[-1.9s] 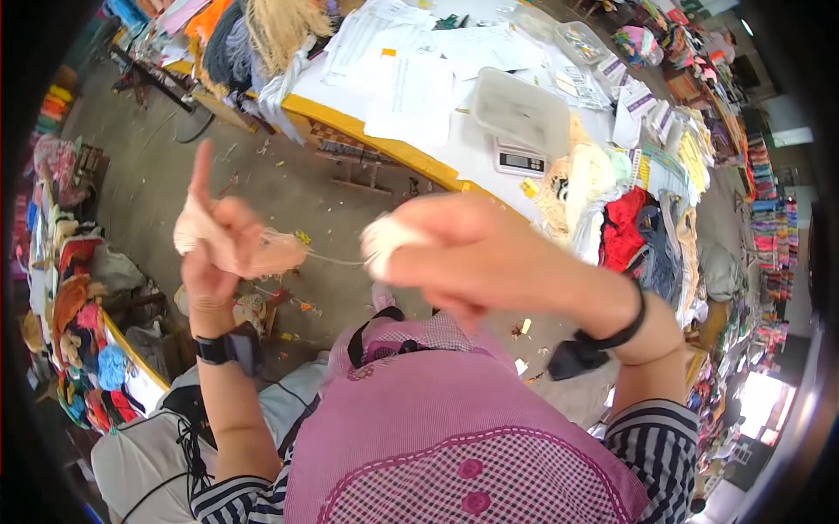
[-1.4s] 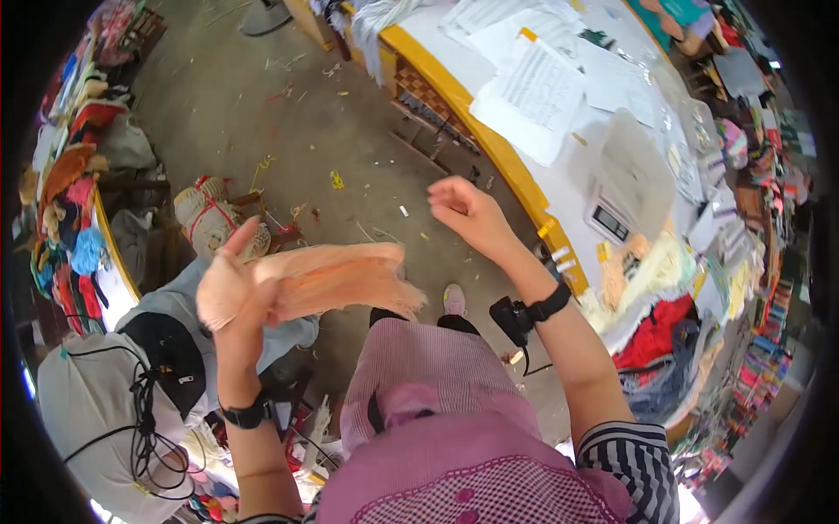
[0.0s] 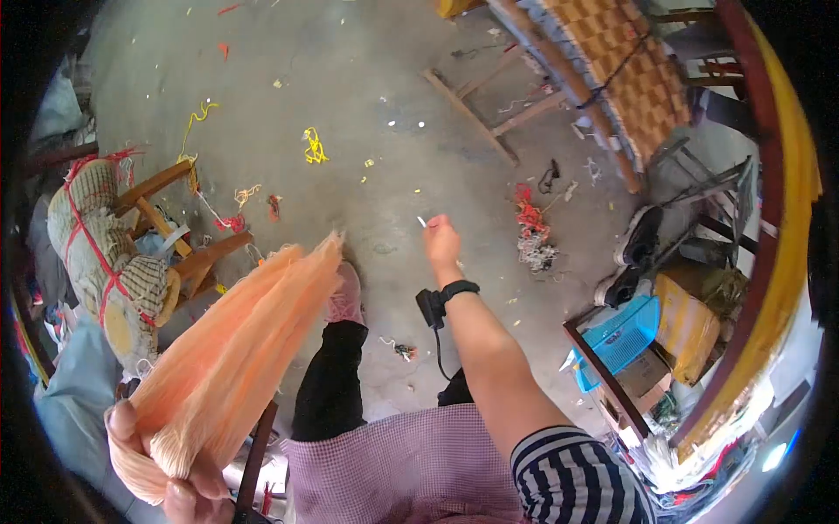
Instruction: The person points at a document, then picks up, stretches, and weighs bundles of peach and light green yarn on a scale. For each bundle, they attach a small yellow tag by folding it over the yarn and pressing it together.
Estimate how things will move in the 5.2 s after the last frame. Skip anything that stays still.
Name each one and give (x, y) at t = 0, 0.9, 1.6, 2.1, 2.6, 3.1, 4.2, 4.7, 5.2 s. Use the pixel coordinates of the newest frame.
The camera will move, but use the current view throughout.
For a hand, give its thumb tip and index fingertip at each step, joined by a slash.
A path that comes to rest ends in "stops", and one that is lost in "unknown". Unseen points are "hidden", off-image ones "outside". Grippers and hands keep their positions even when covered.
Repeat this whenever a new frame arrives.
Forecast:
small white label: (422, 221) (732, 464) (721, 436) hidden hidden hidden (723, 426) stops
right hand: (428, 228)/(433, 225) (732, 459)/(750, 445) (725, 428)/(749, 408) (736, 424)/(758, 409) (734, 422)/(752, 413) (746, 424)/(756, 424) unknown

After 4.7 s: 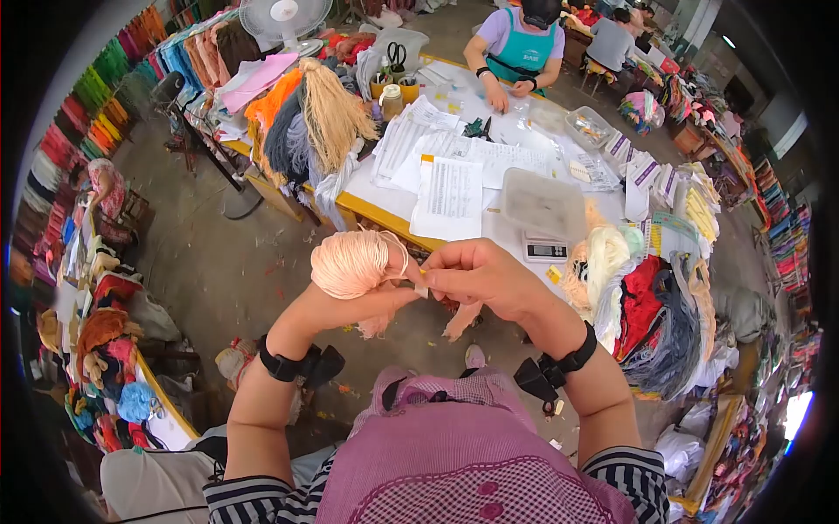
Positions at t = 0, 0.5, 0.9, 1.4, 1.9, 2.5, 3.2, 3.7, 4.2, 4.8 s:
large peach yarn bundle: (357, 267) (387, 272) (399, 310) (450, 259) (436, 282) (412, 330) (355, 265) (365, 226) (381, 239) (362, 215)
thin peach yarn hank: hidden (488, 309) (712, 332) (737, 299) (699, 301) stops
small yellow tag: (423, 276) (499, 277) hidden hidden hidden hidden hidden hidden hidden hidden
left hand: (410, 290)/(405, 280) (382, 243)/(388, 233) (315, 249)/(317, 249) (330, 226)/(374, 244) (317, 227)/(430, 255) (393, 269)/(409, 278) (400, 200)/(407, 167) (375, 208)/(368, 194) (380, 208)/(375, 210) (369, 166)/(369, 164)
right hand: (429, 280)/(424, 284) (521, 276)/(511, 282) (809, 311)/(802, 310) (751, 256)/(757, 262) (497, 268)/(479, 209) (457, 342)/(449, 332) (401, 224)/(367, 244) (377, 200)/(369, 210) (397, 208)/(397, 216) (382, 210)/(386, 178)

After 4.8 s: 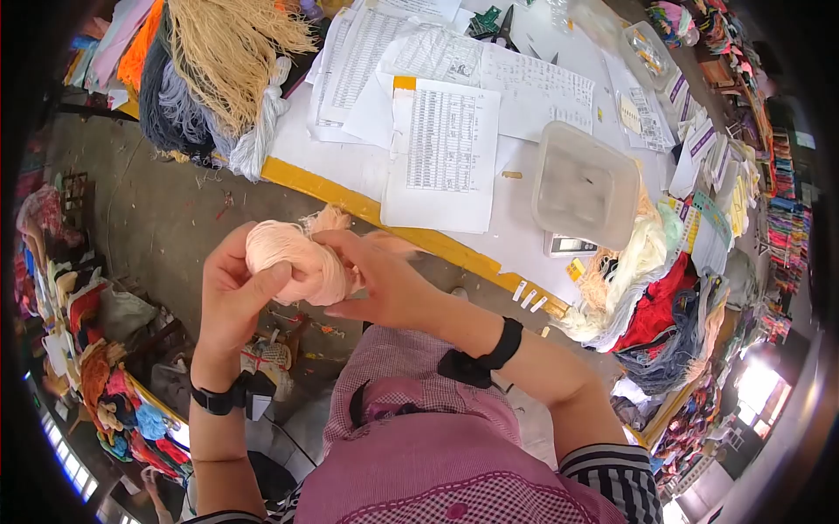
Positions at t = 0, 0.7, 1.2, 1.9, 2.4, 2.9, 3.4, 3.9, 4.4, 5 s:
large peach yarn bundle: (299, 262) (203, 200) (161, 148) (166, 50) (174, 72) stops
yellow sticker backing sheet: (575, 270) (575, 270) (575, 270) (575, 270) (575, 270) (575, 270) (575, 270) (575, 270) (576, 269) (543, 351)
left hand: (276, 264)/(278, 227) (186, 206)/(182, 188) (140, 153)/(143, 141) outside outside (184, 22)/(176, 6) (298, 249)/(304, 231) (384, 318)/(389, 305) (408, 361)/(415, 353) (547, 380)/(550, 367)
right hand: (332, 309)/(324, 233) (377, 271)/(373, 258) (448, 282)/(448, 278) (485, 303)/(484, 299) (502, 338)/(500, 339) (538, 340)/(536, 340) (657, 261)/(659, 256) (624, 297)/(624, 291) (582, 274)/(587, 270) (558, 370)/(549, 359)

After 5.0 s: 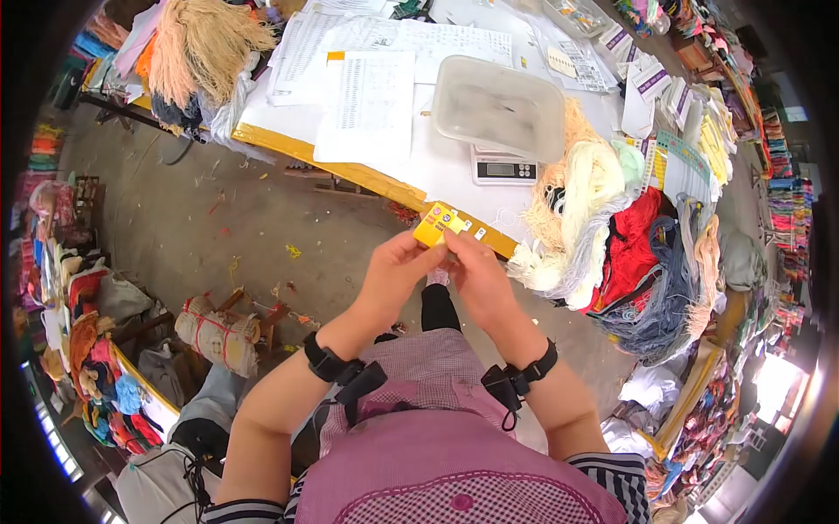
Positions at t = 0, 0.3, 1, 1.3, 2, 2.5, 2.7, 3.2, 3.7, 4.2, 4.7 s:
yellow sticker backing sheet: (435, 225) (429, 248) (453, 250) (444, 260) (443, 265) (407, 263) (396, 263) (364, 280) (359, 274) (510, 182) (566, 98)
small yellow tag: hidden hidden hidden hidden (462, 263) hidden hidden hidden hidden (430, 214) (430, 214)
left hand: (437, 251)/(444, 239) (435, 271)/(440, 264) (444, 262)/(446, 255) (438, 262)/(440, 252) (434, 260)/(441, 249) unknown
right hand: (449, 236)/(438, 227) (462, 259)/(463, 234) (465, 264)/(470, 248) (458, 270)/(460, 259) (476, 259)/(469, 257) (502, 243)/(504, 235) (499, 237)/(501, 228) (434, 221)/(431, 210) (423, 231)/(428, 211) (518, 192)/(516, 187) (597, 135)/(612, 124)

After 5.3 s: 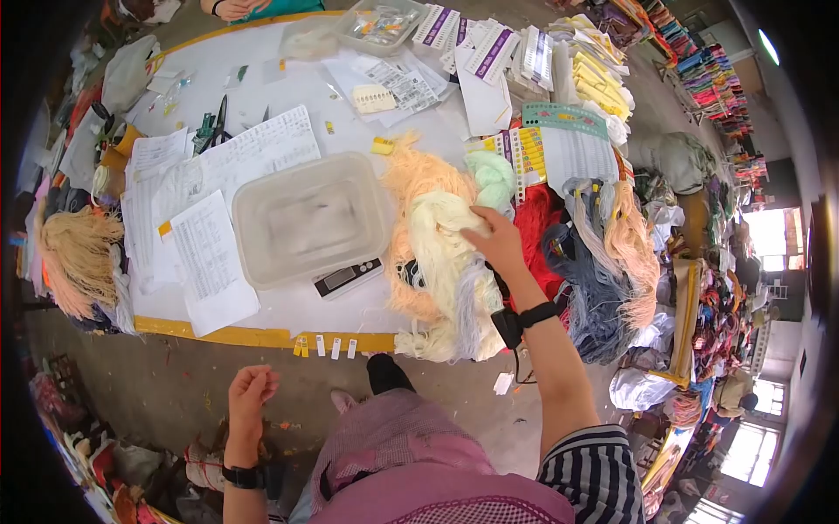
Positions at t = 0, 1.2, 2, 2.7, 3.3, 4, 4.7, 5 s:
light green yarn bundle: (490, 178) outside (164, 516) (199, 507) (183, 491) outside outside outside
left hand: (262, 374)/(268, 371) (209, 492)/(184, 478) outside outside/(157, 503) (181, 510)/(167, 495) outside/(159, 522) unknown

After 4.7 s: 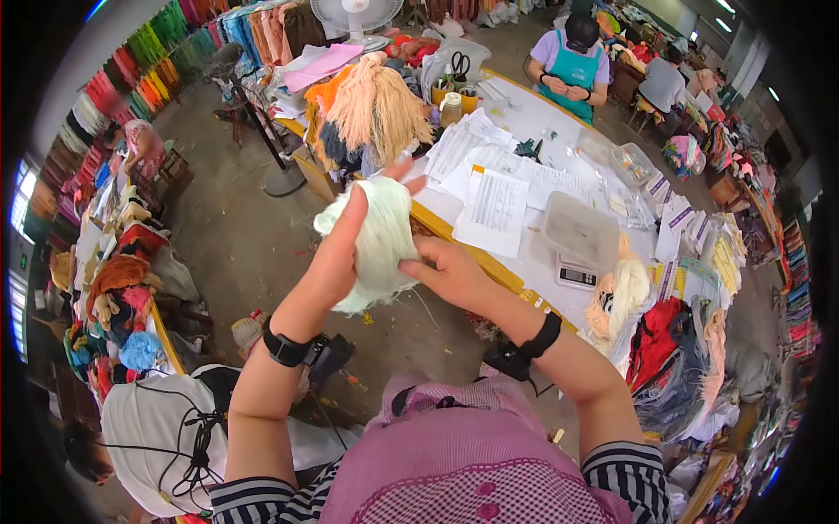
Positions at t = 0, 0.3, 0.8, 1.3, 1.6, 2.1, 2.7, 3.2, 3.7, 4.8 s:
light green yarn bundle: (378, 242) (378, 253) (381, 254) (392, 247) (400, 247) (404, 248) (415, 287) (393, 288) (354, 262) (323, 341)
thin light green yarn hank: hidden hidden hidden hidden hidden hidden hidden hidden (569, 110) (734, 197)
left hand: (354, 181)/(399, 162) (294, 164)/(354, 160) (362, 170)/(403, 184) (379, 201)/(391, 194) (372, 193)/(389, 188) (411, 222)/(414, 205) (388, 241)/(393, 217) (304, 238)/(316, 239) (262, 252)/(264, 255) (292, 305)/(287, 310)
right hand: (405, 268)/(411, 257) (424, 228)/(435, 235) (396, 237)/(403, 224) (413, 211)/(417, 212) (434, 216)/(433, 206) (437, 213)/(428, 212) (411, 243)/(402, 237) (423, 276)/(434, 270) (614, 56)/(618, 65) (758, 122)/(759, 129)

